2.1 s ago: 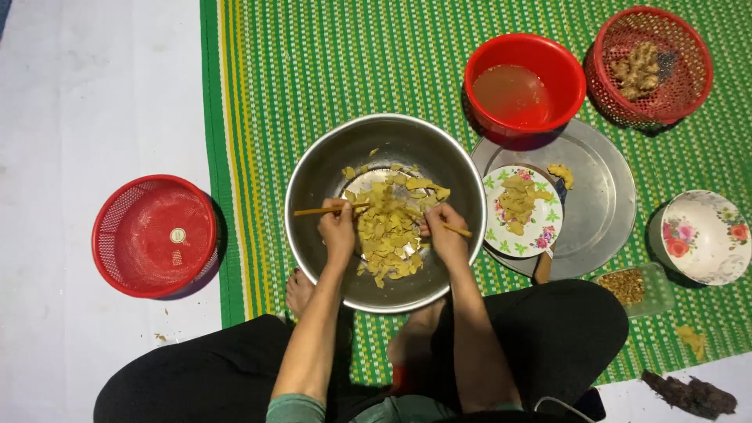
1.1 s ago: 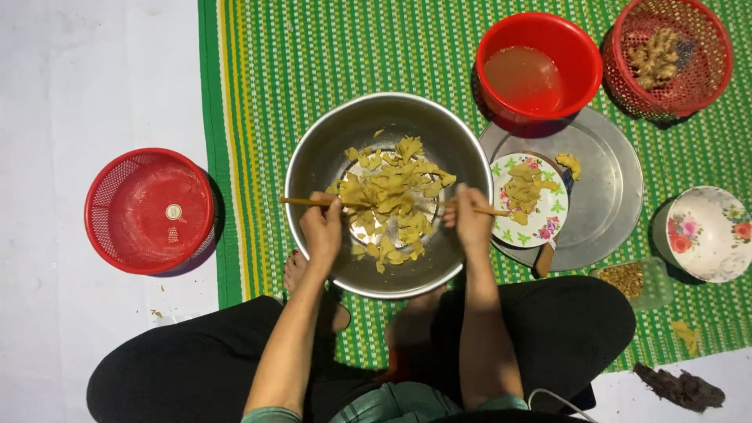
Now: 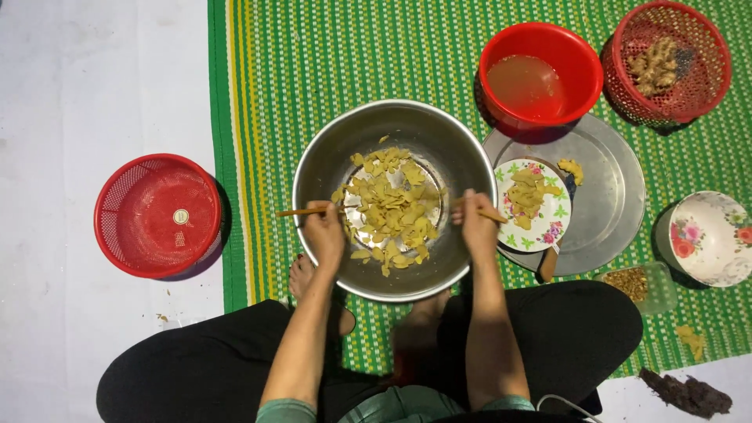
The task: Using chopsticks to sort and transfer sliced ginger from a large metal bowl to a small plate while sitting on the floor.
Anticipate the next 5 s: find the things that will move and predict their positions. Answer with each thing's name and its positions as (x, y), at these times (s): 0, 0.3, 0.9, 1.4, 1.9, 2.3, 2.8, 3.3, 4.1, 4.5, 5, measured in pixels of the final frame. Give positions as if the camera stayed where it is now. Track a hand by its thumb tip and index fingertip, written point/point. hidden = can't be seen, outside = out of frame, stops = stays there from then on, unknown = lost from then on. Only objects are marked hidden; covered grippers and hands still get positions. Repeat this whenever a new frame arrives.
wooden chopstick: (317, 210) (319, 210) (334, 206) (346, 164) (335, 202) (326, 209) (330, 204) (320, 209) (308, 183) (310, 200) (300, 198)
wooden chopstick: (475, 210) (468, 210) (466, 216) (456, 223) (447, 224) (448, 223) (433, 224) (441, 223) (426, 203) (477, 218) (475, 212)
large heap of ginger slices: (389, 208) (388, 205) (389, 208) (391, 215) (381, 215) (380, 214) (378, 218) (374, 215) (378, 217) stops
left hand: (332, 208)/(335, 208) (338, 206)/(339, 206) (350, 209)/(351, 208) (357, 162)/(361, 164) (356, 209)/(354, 210) (349, 219)/(347, 220) (347, 213)/(342, 215) (345, 212)/(345, 214) (328, 181)/(330, 179) (325, 210)/(321, 211) (312, 199)/(311, 199)
right hand: (470, 191)/(461, 204) (477, 192)/(465, 207) (464, 197)/(457, 210) (446, 203)/(440, 213) (435, 205)/(429, 220) (441, 210)/(435, 216) (426, 209)/(423, 221) (445, 203)/(435, 219) (421, 200)/(420, 196) (486, 200)/(476, 212) (478, 195)/(466, 206)

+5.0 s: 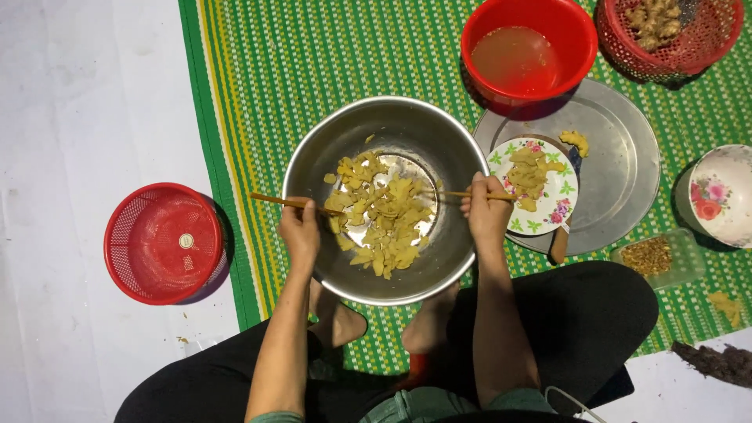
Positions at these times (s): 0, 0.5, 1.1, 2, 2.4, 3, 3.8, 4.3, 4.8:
wooden chopstick: (297, 204) (349, 221) (327, 212) (320, 199) (331, 176) (318, 208) (315, 214) (313, 201) (332, 209)
wooden chopstick: (479, 195) (460, 221) (430, 210) (434, 206) (431, 210) (442, 207) (436, 214) (430, 210) (453, 209)
left hand: (310, 204)/(309, 204) (367, 232)/(365, 233) (345, 213)/(344, 212) (339, 199)/(340, 198) (346, 175)/(348, 176) (346, 208)/(349, 209) (340, 215)/(339, 216) (335, 200)/(336, 200) (343, 215)/(342, 216)
right hand: (480, 176)/(470, 190) (464, 196)/(462, 210) (433, 189)/(428, 204) (436, 189)/(430, 203) (421, 199)/(419, 208) (445, 186)/(437, 201) (435, 191)/(430, 207) (432, 190)/(425, 203) (447, 194)/(446, 209)

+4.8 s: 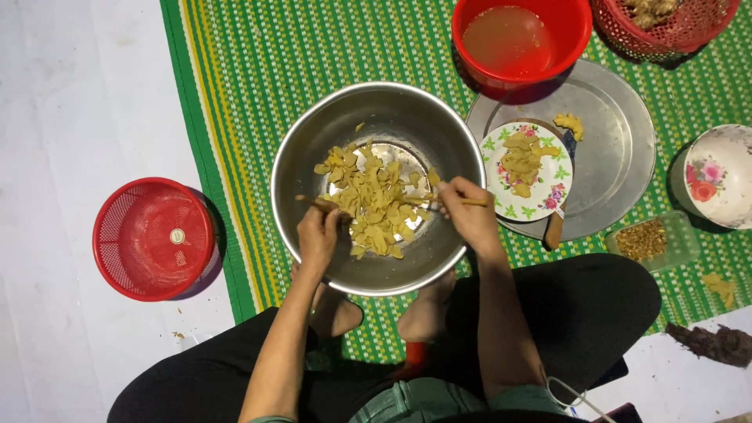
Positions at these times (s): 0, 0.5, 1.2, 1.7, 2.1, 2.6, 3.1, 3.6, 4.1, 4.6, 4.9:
wooden chopstick: (325, 206) (309, 178) (415, 192) (505, 204) (464, 208) (463, 206) (576, 202) (526, 210) (467, 210) (455, 212) (482, 205)
wooden chopstick: (448, 200) (463, 194) (487, 196) (508, 197) (468, 203) (466, 202) (581, 197) (530, 205) (470, 205) (457, 207) (486, 201)
left hand: (338, 211)/(336, 212) (326, 176)/(327, 175) (389, 239)/(388, 233) (347, 265)/(356, 249) (342, 223)/(341, 204) (314, 218)/(291, 189) (314, 218)/(286, 192) (313, 216)/(283, 192) (312, 222)/(285, 196) stops
right hand: (441, 185)/(441, 200) (467, 181)/(463, 192) (382, 243)/(380, 227) (499, 189)/(495, 197) (468, 190)/(465, 203) (470, 191)/(470, 211) (616, 189)/(583, 197) (545, 195)/(534, 206) (496, 191)/(477, 206) (470, 194)/(458, 209) (529, 184)/(499, 198)

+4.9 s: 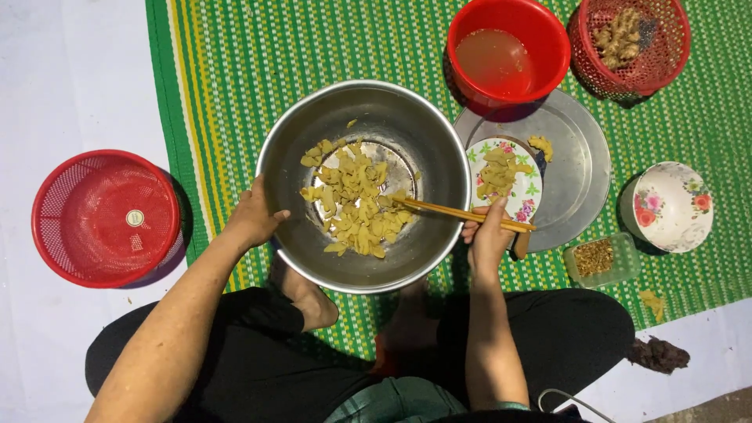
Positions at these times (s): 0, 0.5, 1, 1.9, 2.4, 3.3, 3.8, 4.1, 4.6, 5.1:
wooden chopstick: (461, 215) (539, 216) (523, 209) (398, 211) (437, 210) (404, 219) (420, 243) (382, 229) (383, 235) (378, 219)
wooden chopstick: (464, 211) (544, 214) (528, 206) (400, 205) (441, 201) (408, 215) (422, 238) (386, 225) (386, 231) (382, 214)
large heap of ginger slices: (356, 199) (356, 199) (356, 199) (359, 205) (362, 204) (363, 201) (356, 208) (352, 209) (351, 216) (346, 216)
left hand: (286, 210)/(260, 178) (284, 211)/(259, 177) (282, 211)/(259, 178) (288, 223)/(269, 188) (287, 227)/(274, 203) (291, 224)/(276, 204) (294, 209)/(282, 188) (309, 193)/(299, 167) (320, 175)/(310, 149) (317, 177)/(308, 150)
right hand: (507, 201)/(477, 210) (596, 225)/(562, 220) (550, 202)/(531, 205) (396, 200)/(394, 208) (444, 192)/(438, 202) (396, 214)/(400, 220) (406, 225)/(404, 242) (379, 230)/(378, 226) (378, 233)/(378, 234) (386, 212)/(382, 222)

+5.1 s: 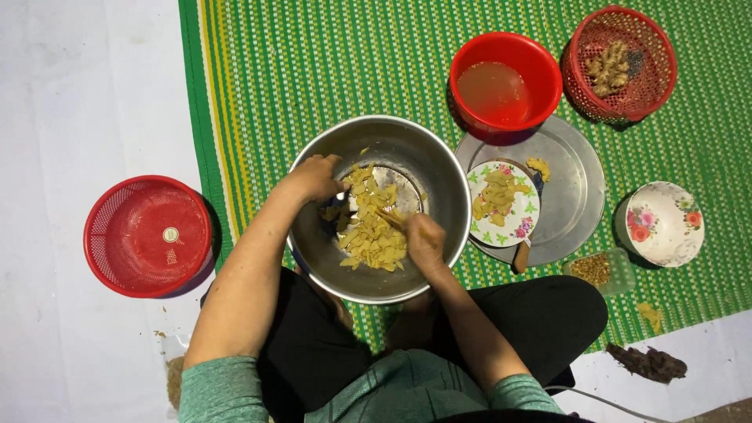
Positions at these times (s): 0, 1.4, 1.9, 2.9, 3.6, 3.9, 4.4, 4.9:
wooden chopstick: (399, 224) (537, 231) (536, 252) (493, 245) (531, 234) (446, 247) (460, 248) (432, 251)
wooden chopstick: (403, 220) (541, 228) (539, 249) (496, 241) (534, 231) (450, 243) (462, 245) (437, 250)
left hand: (346, 186)/(336, 163) (333, 185)/(325, 162) (329, 177)/(322, 155) (328, 180)/(321, 156) (323, 184)/(313, 160) stops
right hand: (407, 217)/(403, 227) (580, 228)/(553, 231) (581, 249)/(545, 250) (552, 243)/(516, 246) (569, 227)/(538, 233) (445, 236)/(444, 246) (491, 234)/(469, 246) (431, 249)/(431, 259)

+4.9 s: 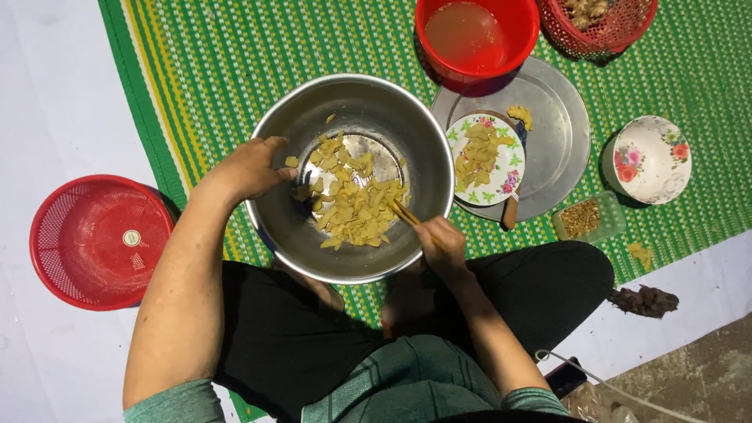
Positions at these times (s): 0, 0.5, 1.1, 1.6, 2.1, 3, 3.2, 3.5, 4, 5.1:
wooden chopstick: (417, 226) (444, 216) (422, 221) (414, 228) (420, 219) (408, 222) (427, 217) (481, 212) (487, 176) (441, 216)
wooden chopstick: (422, 223) (447, 212) (428, 217) (420, 226) (423, 214) (414, 219) (432, 212) (485, 206) (501, 172) (446, 211)
right hand: (416, 224)/(416, 233) (462, 203)/(450, 212) (418, 222)/(421, 229) (405, 237)/(412, 242) (433, 217)/(432, 231) (407, 227)/(408, 234) (445, 209)/(434, 218) (528, 207)/(496, 210) (505, 163)/(497, 172) (463, 205)/(446, 215)

